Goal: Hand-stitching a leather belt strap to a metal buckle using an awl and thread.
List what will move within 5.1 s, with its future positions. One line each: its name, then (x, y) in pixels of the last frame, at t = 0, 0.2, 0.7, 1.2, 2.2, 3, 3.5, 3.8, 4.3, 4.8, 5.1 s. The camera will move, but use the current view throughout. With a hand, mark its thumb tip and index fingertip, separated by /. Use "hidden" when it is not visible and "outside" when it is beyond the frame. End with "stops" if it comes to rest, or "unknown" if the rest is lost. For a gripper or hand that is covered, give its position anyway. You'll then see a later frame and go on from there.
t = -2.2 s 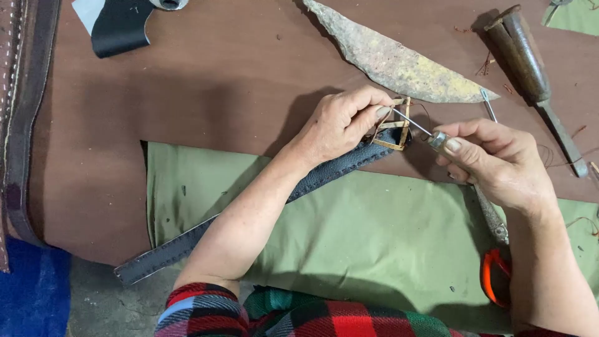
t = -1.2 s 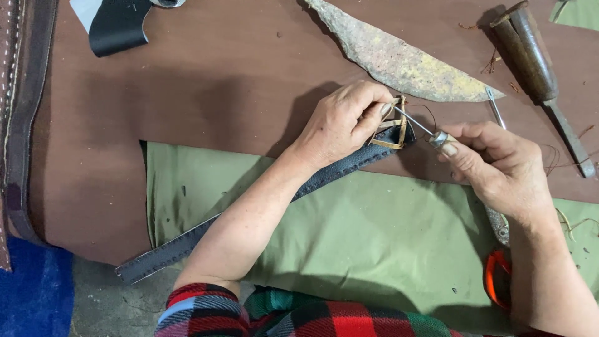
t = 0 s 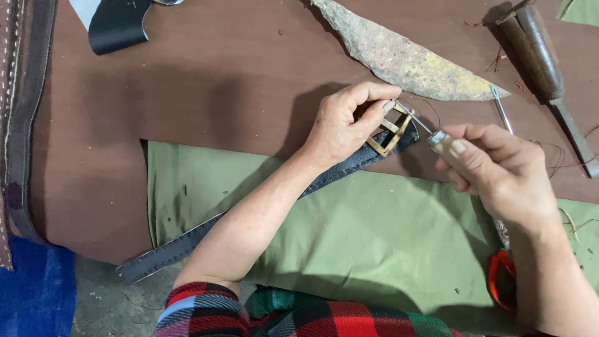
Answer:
wooden-handled awl: (446, 145) (444, 144) (440, 144) (439, 144) (448, 139) (447, 140) (445, 141) (451, 139) (508, 143) (548, 131) (482, 143)
left hand: (387, 104)/(397, 93) (384, 102)/(394, 91) (377, 110)/(389, 92) (376, 109)/(389, 90) (378, 96)/(387, 81) (378, 97)/(387, 82) (381, 105)/(387, 84) (381, 100)/(386, 79) (382, 103)/(388, 82) stops
right hand: (453, 151)/(442, 136) (440, 157)/(445, 133) (436, 156)/(439, 133) (438, 154)/(443, 135) (449, 147)/(458, 130) (447, 148)/(456, 132) (445, 149)/(454, 133) (462, 156)/(472, 137) (497, 138)/(532, 117) (521, 132)/(526, 110) (452, 143)/(457, 118)

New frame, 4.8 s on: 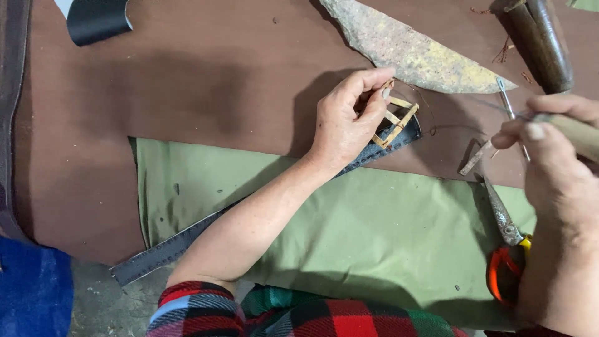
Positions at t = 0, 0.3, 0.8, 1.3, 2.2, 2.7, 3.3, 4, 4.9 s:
wooden-handled awl: (557, 126) (489, 140) (470, 133) (467, 132) (469, 131) (458, 137) (484, 116) (485, 121) (490, 125)
left hand: (382, 95)/(390, 75) (383, 97)/(391, 76) (385, 94)/(393, 76) (387, 94)/(393, 77) (386, 96)/(395, 79) (386, 96)/(396, 82) (387, 90)/(398, 66) (387, 95)/(398, 93) (389, 101)/(393, 97)
right hand: (529, 127)/(534, 103) (456, 139)/(462, 113) (442, 132)/(448, 107) (440, 132)/(446, 107) (442, 130)/(447, 108) (425, 133)/(436, 112) (455, 111)/(458, 95) (456, 119)/(455, 104) (459, 123)/(459, 109)

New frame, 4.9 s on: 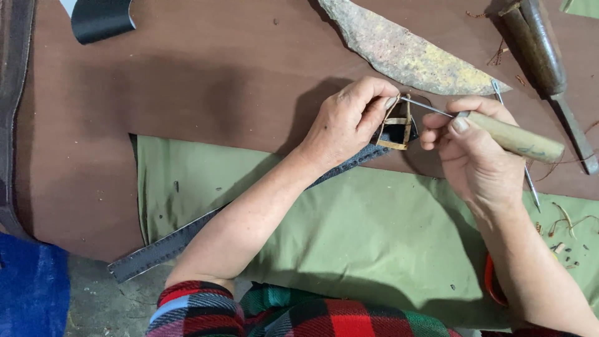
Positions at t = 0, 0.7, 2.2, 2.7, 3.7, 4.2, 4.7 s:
wooden-handled awl: (484, 124) (488, 122) (532, 95) stops
left hand: (386, 101)/(390, 97) (382, 101)/(381, 102) (385, 101)/(389, 96) (386, 102)/(392, 95) (390, 106)/(395, 109) stops
right hand: (454, 122)/(454, 109) (462, 117)/(460, 104) (388, 111)/(389, 114) (402, 114)/(402, 114) (403, 124)/(400, 118) stops

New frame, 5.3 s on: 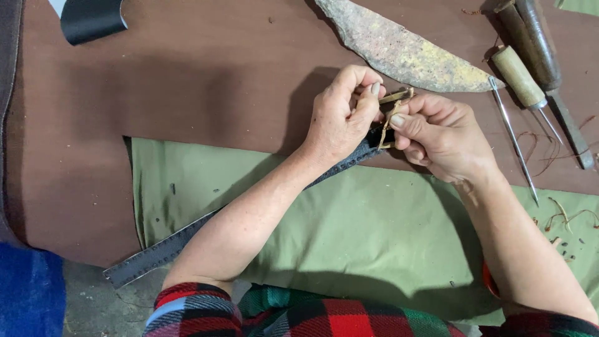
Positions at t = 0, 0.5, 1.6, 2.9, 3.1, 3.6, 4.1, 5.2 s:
tan rectangular buckle frame: (390, 119) (392, 121) (388, 123) (389, 128) (387, 128) (387, 131) (386, 128) (384, 126)
left hand: (372, 90)/(376, 90) (375, 91)/(380, 90) (361, 88)/(367, 87) (395, 114)/(371, 96) (384, 113)/(377, 92) (373, 90)/(369, 106) (381, 115)/(391, 98) (382, 93)/(399, 84)
right hand: (393, 119)/(398, 122) (397, 108)/(394, 81) (393, 108)/(391, 84) (400, 95)/(398, 94) (399, 96)/(399, 96) (400, 92)/(400, 95) (400, 93)/(400, 95) (397, 93)/(397, 90)

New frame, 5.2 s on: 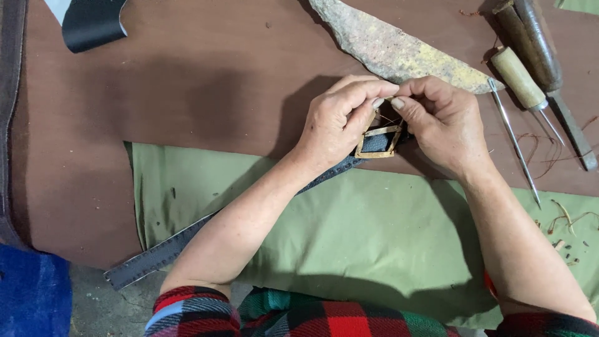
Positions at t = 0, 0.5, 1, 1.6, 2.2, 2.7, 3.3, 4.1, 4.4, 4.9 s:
wooden-handled awl: (528, 92) (528, 92) (528, 92) (528, 92) (484, 88) outside (471, 93) stops
tan rectangular buckle frame: (382, 129) (381, 131) (379, 132) (379, 132) (348, 133) (376, 131) (374, 132) stops
left hand: (378, 96)/(395, 88) (381, 98)/(393, 79) (382, 98)/(394, 84) (383, 100)/(395, 89) (340, 105)/(348, 93) (370, 101)/(384, 87) (369, 102)/(384, 89) (372, 105)/(384, 88) (359, 101)/(382, 82) (369, 102)/(381, 85)
right hand: (394, 96)/(395, 93) (396, 97)/(397, 94) (394, 98)/(394, 96) (394, 101)/(394, 95) (484, 109)/(497, 103) (569, 94)/(558, 100) (411, 99)/(418, 94) stops

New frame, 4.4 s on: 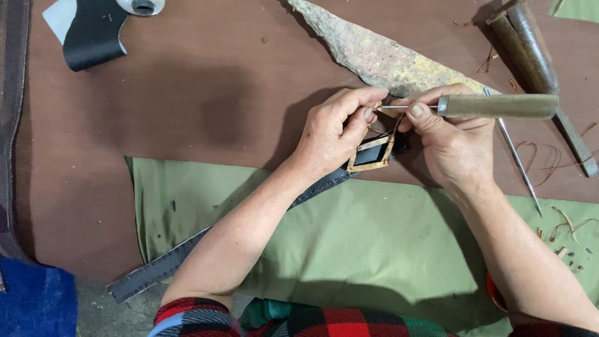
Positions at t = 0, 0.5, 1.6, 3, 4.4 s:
left hand: (358, 111)/(380, 92) (368, 112)/(380, 95) (369, 111)/(377, 92) (375, 111)/(375, 95) (371, 112)/(379, 106)
right hand: (407, 107)/(419, 106) (406, 111)/(415, 107) (413, 109)/(420, 108) (415, 116)/(423, 110) (421, 104)/(425, 104)

